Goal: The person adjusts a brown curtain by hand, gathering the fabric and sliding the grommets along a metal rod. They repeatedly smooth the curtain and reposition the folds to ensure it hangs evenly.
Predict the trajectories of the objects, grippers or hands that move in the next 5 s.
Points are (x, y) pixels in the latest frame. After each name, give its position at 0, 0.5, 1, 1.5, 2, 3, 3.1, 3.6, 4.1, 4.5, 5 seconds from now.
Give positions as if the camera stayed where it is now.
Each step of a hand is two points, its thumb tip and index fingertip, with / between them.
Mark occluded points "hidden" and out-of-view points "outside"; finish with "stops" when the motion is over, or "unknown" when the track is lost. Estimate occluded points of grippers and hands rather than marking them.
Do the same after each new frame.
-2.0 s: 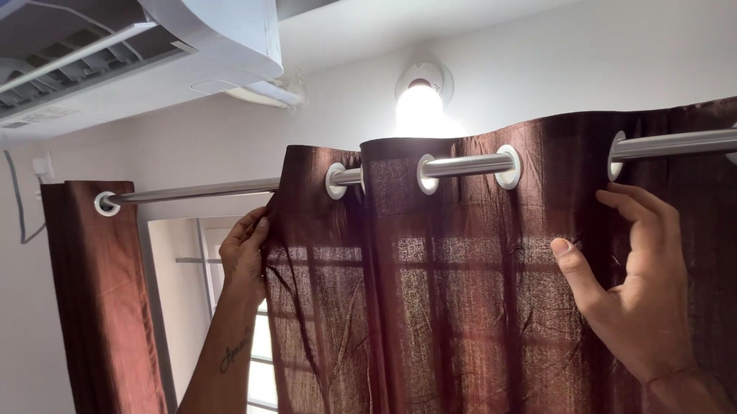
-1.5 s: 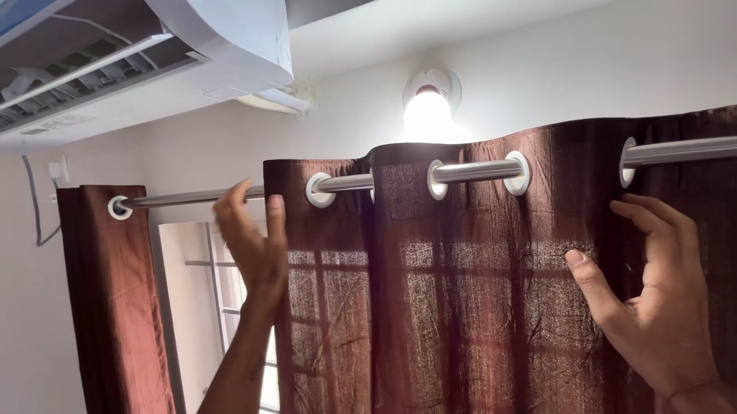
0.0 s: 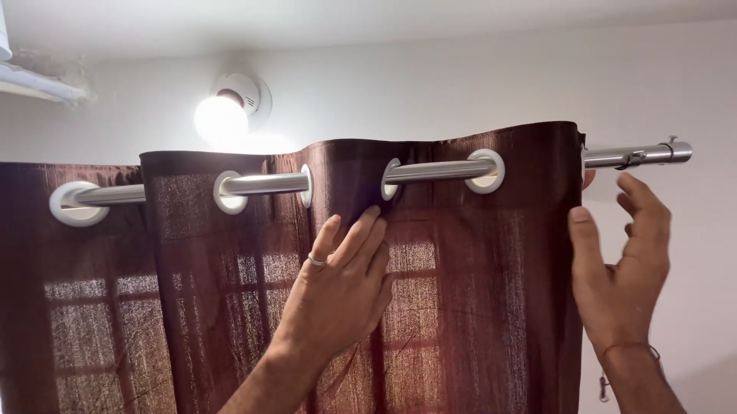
brown grommet curtain: (317, 282) (310, 280) (309, 275) (315, 270) (322, 265) (330, 274) (332, 276) (321, 278) (315, 284) (314, 291) (315, 297)
left hand: (394, 282)/(374, 243) (362, 241)/(331, 193) (373, 247)/(364, 181) (379, 242)/(330, 188) (376, 235)/(325, 190) (439, 249)/(381, 192) (436, 252)/(378, 194) (447, 242)/(380, 192) (305, 228)/(242, 192) (269, 244)/(197, 204) (262, 234)/(217, 196)
right hand: (570, 214)/(609, 181) (521, 213)/(565, 169) (499, 223)/(532, 160) (502, 241)/(526, 176) (503, 248)/(531, 186) (497, 251)/(527, 191) (492, 252)/(522, 192) (476, 257)/(503, 202) (419, 266)/(442, 205) (404, 262)/(431, 204) (405, 261)/(433, 204)

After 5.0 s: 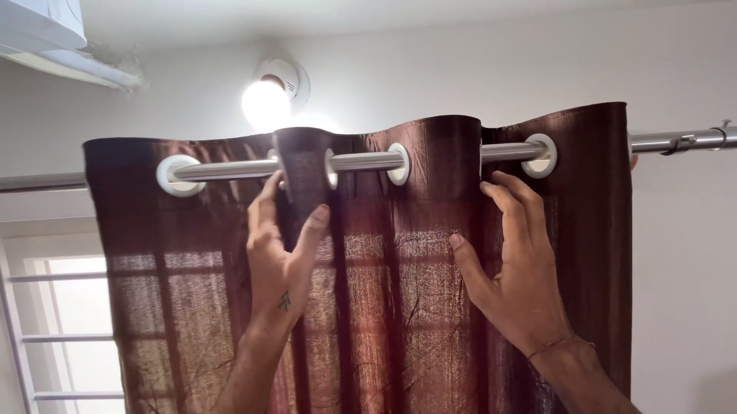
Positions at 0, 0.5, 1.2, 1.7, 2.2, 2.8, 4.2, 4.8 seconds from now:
brown grommet curtain: (368, 270) (392, 277) (412, 270) (442, 268) (473, 264) (514, 268) (565, 258) (619, 249)
left hand: (320, 210)/(275, 175) (250, 220)/(221, 199) (191, 225)/(169, 202) (252, 223)/(233, 178) (330, 236)/(279, 187) (418, 251)/(385, 202) (523, 248)/(465, 200) (637, 246)/(558, 183)
right hand: (455, 238)/(484, 185) (450, 243)/(484, 189) (448, 242)/(489, 189) (477, 239)/(515, 191) (547, 236)/(574, 206) (579, 241)/(616, 203) (636, 250)/(674, 218) (663, 240)/(698, 215)

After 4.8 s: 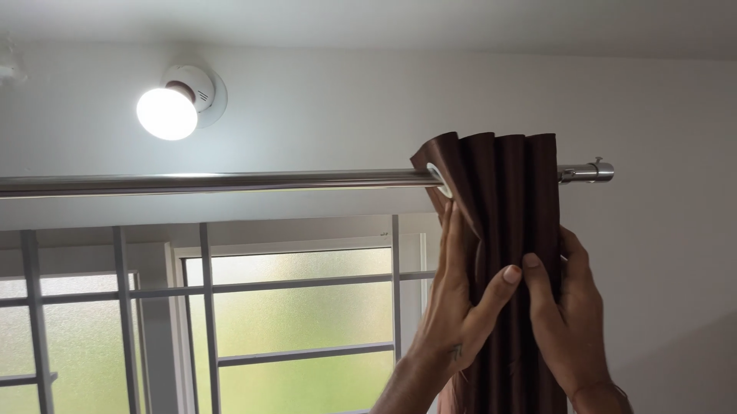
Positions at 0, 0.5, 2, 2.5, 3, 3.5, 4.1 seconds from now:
brown grommet curtain: (501, 265) (547, 273) (540, 299) (549, 300) (550, 307) (549, 339) (545, 353)
left hand: (511, 264)/(451, 203) (547, 267)/(465, 219) (586, 373)/(575, 378) (584, 409)/outside outside outside outside
right hand: (534, 255)/(560, 231) (601, 256)/(622, 237) (637, 272)/(644, 244) (516, 300)/(550, 296) (530, 328)/(578, 368) (539, 378)/outside outside

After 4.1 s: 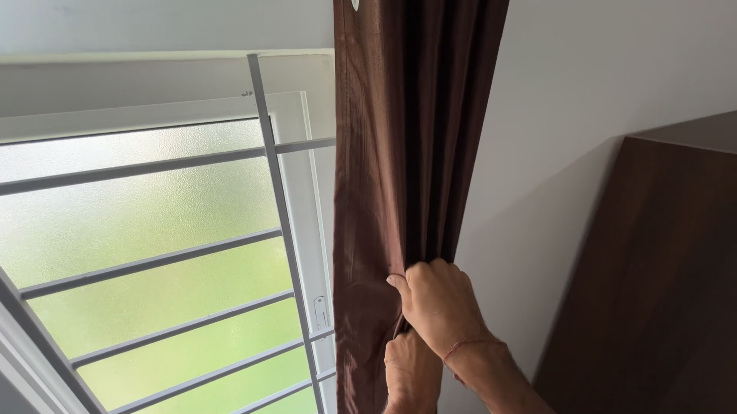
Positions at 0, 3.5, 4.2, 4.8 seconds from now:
brown grommet curtain: (403, 195) (410, 266) (406, 293) (416, 312)
right hand: (393, 279)/(422, 303) outside outside outside

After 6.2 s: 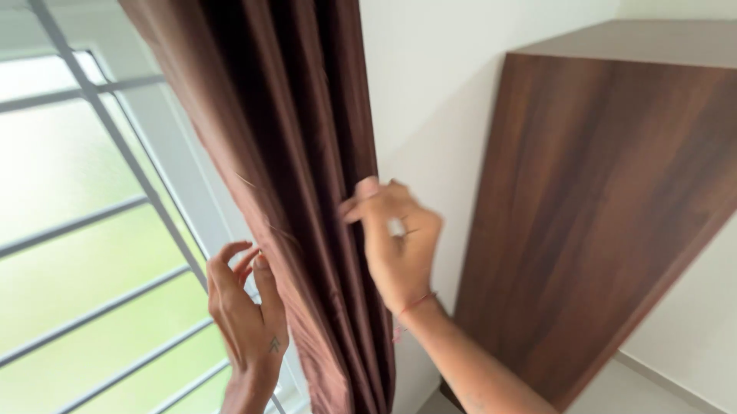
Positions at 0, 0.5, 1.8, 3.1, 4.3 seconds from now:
brown grommet curtain: (305, 201) (247, 74) outside outside (218, 18)
left hand: (258, 255)/(246, 245) (164, 68)/(135, 63) outside outside outside
right hand: (362, 189)/(348, 221) outside/(298, 18) outside outside outside

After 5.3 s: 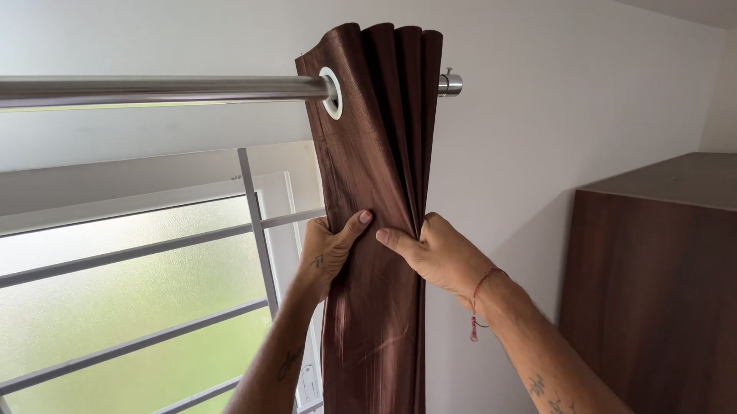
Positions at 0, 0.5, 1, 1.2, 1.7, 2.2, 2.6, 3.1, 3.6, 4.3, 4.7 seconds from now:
brown grommet curtain: (378, 230) (387, 232) (386, 249) (384, 248) (403, 272) (400, 282) (393, 291) (396, 303) (404, 314) (409, 281) (395, 258)
left hand: (368, 214)/(365, 230) (379, 247)/(373, 250) (391, 276)/(381, 286) (379, 282)/(362, 290) (462, 375)/(390, 307) (435, 389)/(428, 390) outside outside (356, 348)/(310, 288) (430, 257)/(390, 232) (422, 276)/(418, 279)
right hand: (376, 235)/(422, 254) (405, 239)/(432, 253) (405, 285)/(412, 297) (405, 291)/(408, 315) (392, 408)/(396, 402) outside outside outside (495, 258)/(454, 233) (368, 217)/(373, 178) (340, 241)/(351, 230)

